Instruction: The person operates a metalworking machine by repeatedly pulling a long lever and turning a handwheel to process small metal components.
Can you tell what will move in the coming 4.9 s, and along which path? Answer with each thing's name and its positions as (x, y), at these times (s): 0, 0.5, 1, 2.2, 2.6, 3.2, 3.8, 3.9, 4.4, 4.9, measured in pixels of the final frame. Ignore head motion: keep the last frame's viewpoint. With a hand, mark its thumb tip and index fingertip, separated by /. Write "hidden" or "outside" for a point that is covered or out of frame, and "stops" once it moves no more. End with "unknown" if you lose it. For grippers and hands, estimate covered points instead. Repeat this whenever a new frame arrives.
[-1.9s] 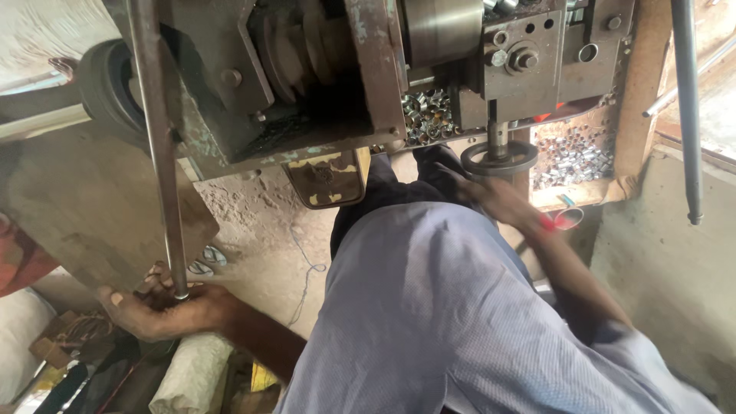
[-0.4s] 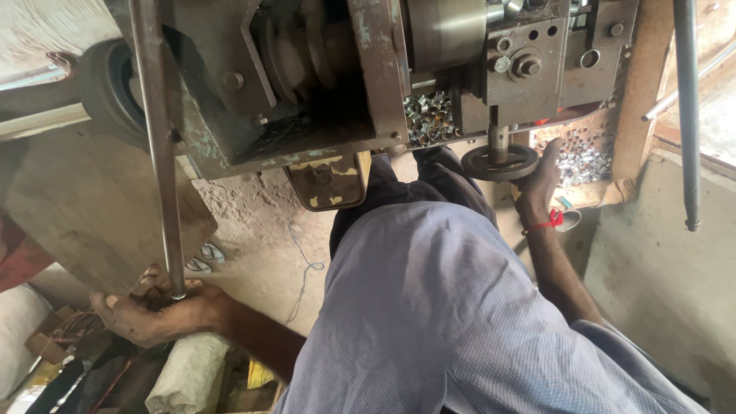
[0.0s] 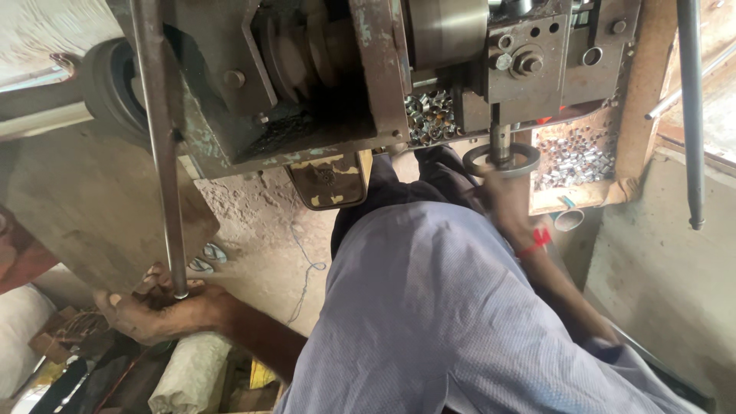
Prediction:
left hand: (146, 286)/(118, 291) (124, 304)/(108, 282) (160, 269)/(116, 296) (149, 287)/(115, 293) (134, 286)/(110, 286) (125, 296)/(103, 281) (154, 274)/(123, 291) (150, 285)/(122, 290) (124, 297)/(110, 277) (124, 304)/(110, 284)
right hand: (487, 172)/(488, 171) (472, 180)/(472, 176) (491, 183)/(486, 179) (566, 143)/(520, 158) (506, 156)/(502, 157) (471, 169)/(465, 158) (549, 150)/(514, 157) (566, 143)/(520, 146) (574, 137)/(527, 153) (505, 154)/(501, 152)

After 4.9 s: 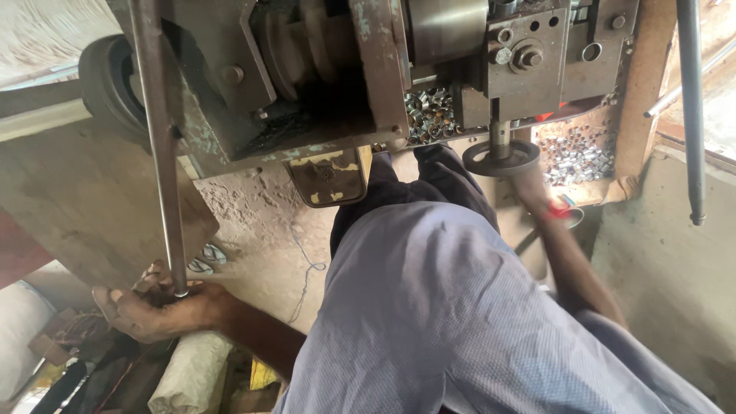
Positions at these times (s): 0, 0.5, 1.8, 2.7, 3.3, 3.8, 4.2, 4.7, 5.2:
long steel lever with knob: (163, 147) (279, 112) (216, 128) (225, 144) (242, 180) (243, 179) (233, 145) (218, 104) (209, 97)
round metal handwheel: (501, 158) (531, 197) (481, 138) stops
left hand: (121, 301)/(107, 281) (205, 209)/(209, 200) (255, 201)/(225, 176) (255, 205)/(242, 181) (254, 213)/(239, 189) (255, 212)/(242, 189) (261, 201)/(240, 185) (259, 198)/(232, 179) (257, 200)/(239, 184)
right hand: (504, 156)/(500, 155) (547, 213)/(532, 210) (523, 19)/outside outside outside outside outside outside outside

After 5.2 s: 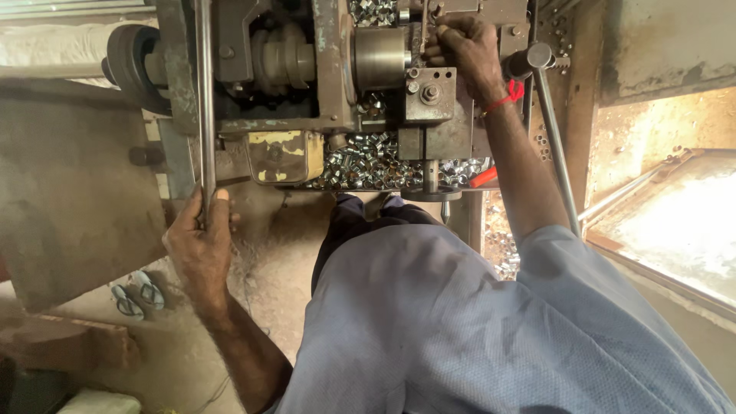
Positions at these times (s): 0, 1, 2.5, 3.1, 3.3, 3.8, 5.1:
long steel lever with knob: (206, 103) (197, 89) (256, 208) stops
left hand: (222, 195)/(210, 183) (202, 200)/(196, 191) (361, 247)/(365, 247) (374, 254)/(376, 256) (371, 251)/(370, 252) (378, 249)/(376, 251) (356, 248)/(359, 243)

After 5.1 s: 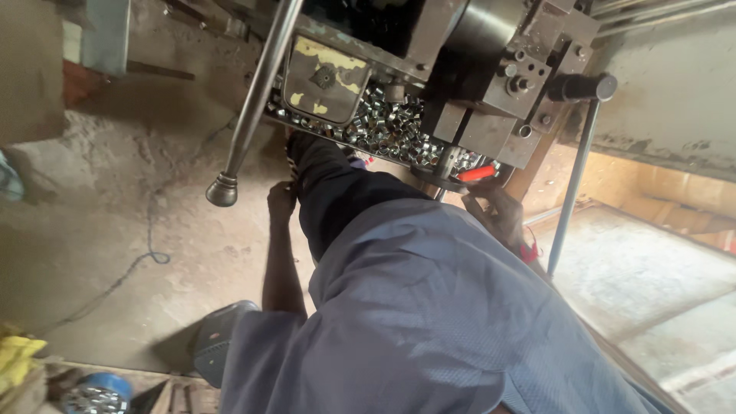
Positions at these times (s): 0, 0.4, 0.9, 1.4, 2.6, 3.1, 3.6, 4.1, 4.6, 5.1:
long steel lever with knob: (258, 92) (258, 92) (258, 92) (258, 92) outside (273, 1) (298, 40) outside outside outside
left hand: (299, 182)/(303, 178) (351, 200)/(353, 191) outside outside (264, 179)/(282, 162) (249, 188)/(243, 166) (210, 169)/(205, 150) outside (82, 79)/outside outside
right hand: (466, 199)/(470, 192) (405, 137)/(405, 117) (391, 98)/(404, 62) (401, 77)/(409, 58) (374, 237)/(374, 234) (433, 185)/(441, 181) (398, 185)/(394, 177) (404, 195)/(400, 188) (412, 209)/(411, 205) (410, 199)/(412, 195)

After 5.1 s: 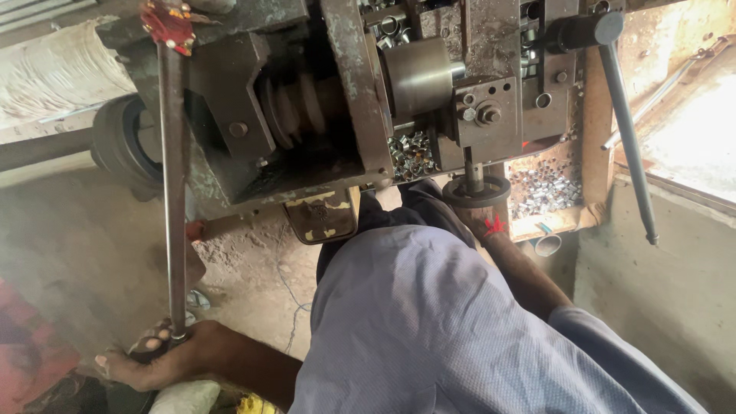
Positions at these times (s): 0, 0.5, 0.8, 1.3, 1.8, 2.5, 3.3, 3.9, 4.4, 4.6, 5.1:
long steel lever with knob: (174, 190) (167, 189) (163, 184) (159, 188) (159, 186) (157, 188) (157, 190) (159, 187) (160, 182) (160, 180) (182, 174)
left hand: (131, 354)/(109, 351) (145, 322)/(109, 355) (113, 354)/(104, 337) (111, 353)/(107, 341) (110, 351)/(100, 339) (108, 354)/(101, 344) (108, 352)/(114, 345) (112, 348)/(107, 344) (106, 346)/(97, 340) (105, 346)/(101, 337) (142, 341)/(149, 329)
right hand: (455, 205)/(457, 199) (443, 209)/(444, 201) (487, 207)/(480, 206) (491, 197)/(476, 203) (530, 182)/(496, 204) (501, 201)/(489, 192) (529, 180)/(494, 194) (533, 176)/(501, 196) (441, 201)/(446, 197) (495, 195)/(485, 202) (470, 194)/(471, 185)

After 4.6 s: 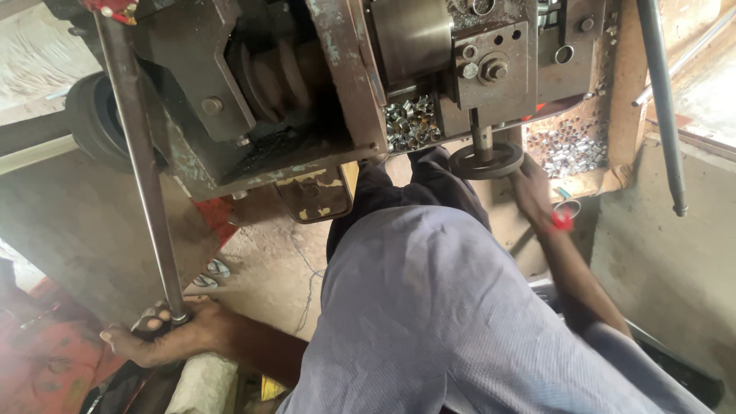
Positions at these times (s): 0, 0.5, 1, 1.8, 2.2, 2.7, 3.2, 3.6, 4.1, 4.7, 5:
long steel lever with knob: (146, 170) (166, 162) (141, 166) (140, 166) (144, 167) (137, 166) (146, 163) stops
left hand: (111, 337)/(108, 327) (145, 331)/(153, 319) (100, 341)/(102, 325) (103, 342)/(98, 326) (106, 341)/(104, 328) (110, 338)/(114, 326) (102, 333)/(105, 321) (106, 332)/(113, 322) (105, 333)/(109, 320) (105, 333)/(104, 320) (108, 331)/(114, 322)
right hand: (507, 165)/(495, 172) (479, 165)/(480, 155) (476, 165)/(479, 156) (545, 143)/(514, 172) (485, 164)/(475, 171) (465, 179)/(459, 175) (472, 184)/(463, 184) (476, 171)/(467, 179) (544, 141)/(512, 172) (459, 163)/(457, 162) (478, 185)/(466, 187)

